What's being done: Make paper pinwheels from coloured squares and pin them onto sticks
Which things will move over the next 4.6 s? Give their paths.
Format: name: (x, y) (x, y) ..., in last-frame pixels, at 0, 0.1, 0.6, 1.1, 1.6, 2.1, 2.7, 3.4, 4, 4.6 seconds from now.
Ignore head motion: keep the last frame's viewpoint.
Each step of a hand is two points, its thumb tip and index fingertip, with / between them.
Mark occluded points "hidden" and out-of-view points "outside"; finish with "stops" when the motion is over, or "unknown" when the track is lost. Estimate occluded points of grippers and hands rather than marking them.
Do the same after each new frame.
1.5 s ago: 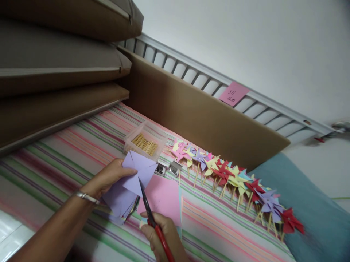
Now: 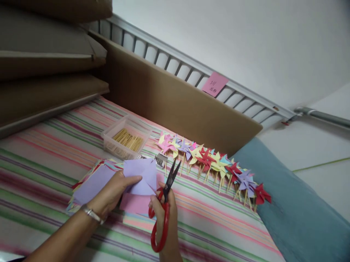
purple paper square for pinwheel: (142, 177) (134, 169) (116, 168) (116, 170) (116, 170) (115, 170) (117, 173) (152, 190) (130, 167) (118, 164)
red-handled scissors: (166, 194) (160, 197) (137, 213) (135, 214) (134, 214) (134, 214) (159, 201) (179, 193) (152, 201) (137, 210)
left hand: (143, 176)/(147, 170) (136, 170)/(139, 164) (116, 168)/(119, 167) (115, 172)/(119, 170) (115, 171)/(120, 169) (115, 171)/(119, 170) (116, 175)/(120, 173) (148, 187)/(148, 191) (131, 167)/(131, 165) (119, 164)/(120, 164)
right hand: (154, 194)/(158, 184) (149, 198)/(151, 186) (127, 226)/(124, 212) (124, 225)/(123, 213) (123, 224)/(122, 214) (122, 225)/(123, 214) (151, 210)/(148, 194) (168, 191)/(173, 184) (140, 206)/(142, 194) (126, 221)/(125, 210)

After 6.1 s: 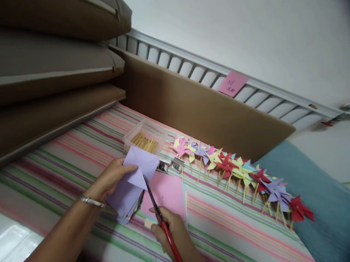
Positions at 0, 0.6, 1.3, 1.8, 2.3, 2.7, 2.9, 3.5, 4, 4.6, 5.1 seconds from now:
purple paper square for pinwheel: (140, 167) (159, 207) (179, 194) (149, 168) (142, 169) (142, 169) (143, 170) (143, 171) (144, 172) (143, 163) (163, 169)
red-handled scissors: (158, 213) (188, 197) (206, 199) (171, 208) (159, 215) (159, 214) (160, 215) (160, 216) (160, 217) (220, 227) (220, 219)
left hand: (140, 167)/(141, 166) (159, 206)/(162, 205) (178, 193)/(175, 195) (153, 170)/(152, 168) (145, 169)/(145, 168) (144, 170)/(145, 169) (144, 171)/(144, 170) (145, 172)/(146, 171) (144, 172)/(145, 172) (143, 167)/(144, 163) (160, 173)/(166, 166)
right hand: (154, 227)/(149, 213) (178, 206)/(179, 190) (194, 199)/(200, 191) (161, 212)/(161, 196) (149, 223)/(148, 212) (149, 224)/(149, 213) (148, 225)/(149, 214) (148, 224)/(148, 213) (148, 224)/(149, 214) (223, 235)/(216, 215) (175, 178)/(168, 175)

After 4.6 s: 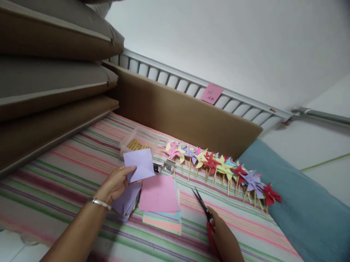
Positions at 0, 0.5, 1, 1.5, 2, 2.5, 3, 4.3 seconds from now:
purple paper square for pinwheel: (139, 164) (157, 168) (177, 182) (165, 175) (156, 169) (157, 170) (162, 171) (166, 188)
left hand: (139, 168)/(141, 165) (154, 171)/(159, 165) (169, 175)/(172, 178) (167, 175)/(165, 168) (157, 168)/(156, 161) (160, 170)/(159, 166) (165, 173)/(165, 172) (166, 192)/(169, 190)
right hand: (211, 222)/(205, 206) (166, 174)/(161, 173) (180, 183)/(176, 178) (179, 174)/(179, 169) (164, 184)/(157, 179) (162, 182)/(158, 182) (166, 179)/(164, 181) (175, 187)/(179, 167)

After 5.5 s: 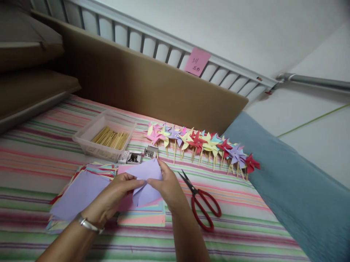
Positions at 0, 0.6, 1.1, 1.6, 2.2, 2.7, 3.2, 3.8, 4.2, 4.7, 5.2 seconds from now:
purple paper square for pinwheel: (145, 180) (141, 177) (123, 166) (129, 167) (133, 168) (135, 169) (135, 169) (139, 180) (143, 179) (146, 170) (139, 169)
left hand: (147, 181)/(146, 183) (142, 176)/(134, 181) (125, 165)/(120, 169) (131, 168)/(123, 173) (136, 173)/(131, 177) (138, 172)/(136, 177) unknown
right hand: (147, 180)/(152, 159) (146, 176)/(150, 158) (137, 182)/(123, 178) (135, 179)/(128, 180) (137, 174)/(135, 180) (139, 173)/(137, 180) (138, 174)/(137, 179) (142, 181)/(149, 160) (143, 180)/(151, 159) (147, 170)/(160, 157) (144, 169)/(153, 158)

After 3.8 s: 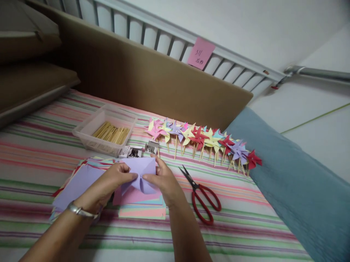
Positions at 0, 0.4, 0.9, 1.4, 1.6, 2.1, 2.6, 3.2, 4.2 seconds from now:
purple paper square for pinwheel: (139, 175) (144, 174) (147, 165) (140, 164) (127, 158) (127, 160) (137, 162) (139, 163) (137, 165)
left hand: (139, 175)/(136, 177) (142, 170)/(142, 167) (146, 168)/(146, 170) (140, 165)/(140, 164) (127, 157)/(127, 154) (129, 159)/(127, 158) (138, 165)/(134, 171) (140, 165)/(139, 168) (139, 167)/(138, 165)
right hand: (143, 176)/(150, 155) (143, 174)/(152, 154) (148, 164)/(161, 152) (144, 164)/(154, 153) (151, 165)/(159, 151) (136, 173)/(128, 172) (140, 167)/(138, 172) stops

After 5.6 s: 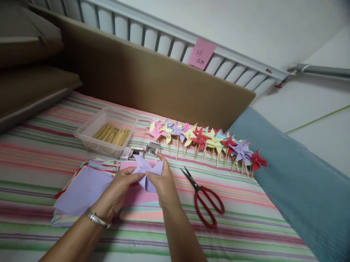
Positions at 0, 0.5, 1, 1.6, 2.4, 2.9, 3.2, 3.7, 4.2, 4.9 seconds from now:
purple paper square for pinwheel: (145, 172) (132, 165) (130, 168) (137, 168) (139, 168) (140, 169) (141, 169) (138, 166) (142, 169) (95, 149)
left hand: (147, 174)/(148, 173) (130, 164)/(132, 162) (128, 167)/(129, 166) (136, 170)/(137, 170) (139, 171)/(139, 175) (141, 171)/(140, 174) (143, 172)/(142, 174) (139, 167)/(140, 167) (143, 170)/(143, 172) (93, 150)/(92, 143)
right hand: (147, 172)/(157, 153) (149, 168)/(148, 158) (140, 179)/(132, 178) (141, 174)/(138, 177) (142, 173)/(144, 177) (143, 171)/(144, 176) (144, 171)/(145, 176) (149, 165)/(156, 154) (141, 172)/(140, 166) (158, 161)/(155, 159)

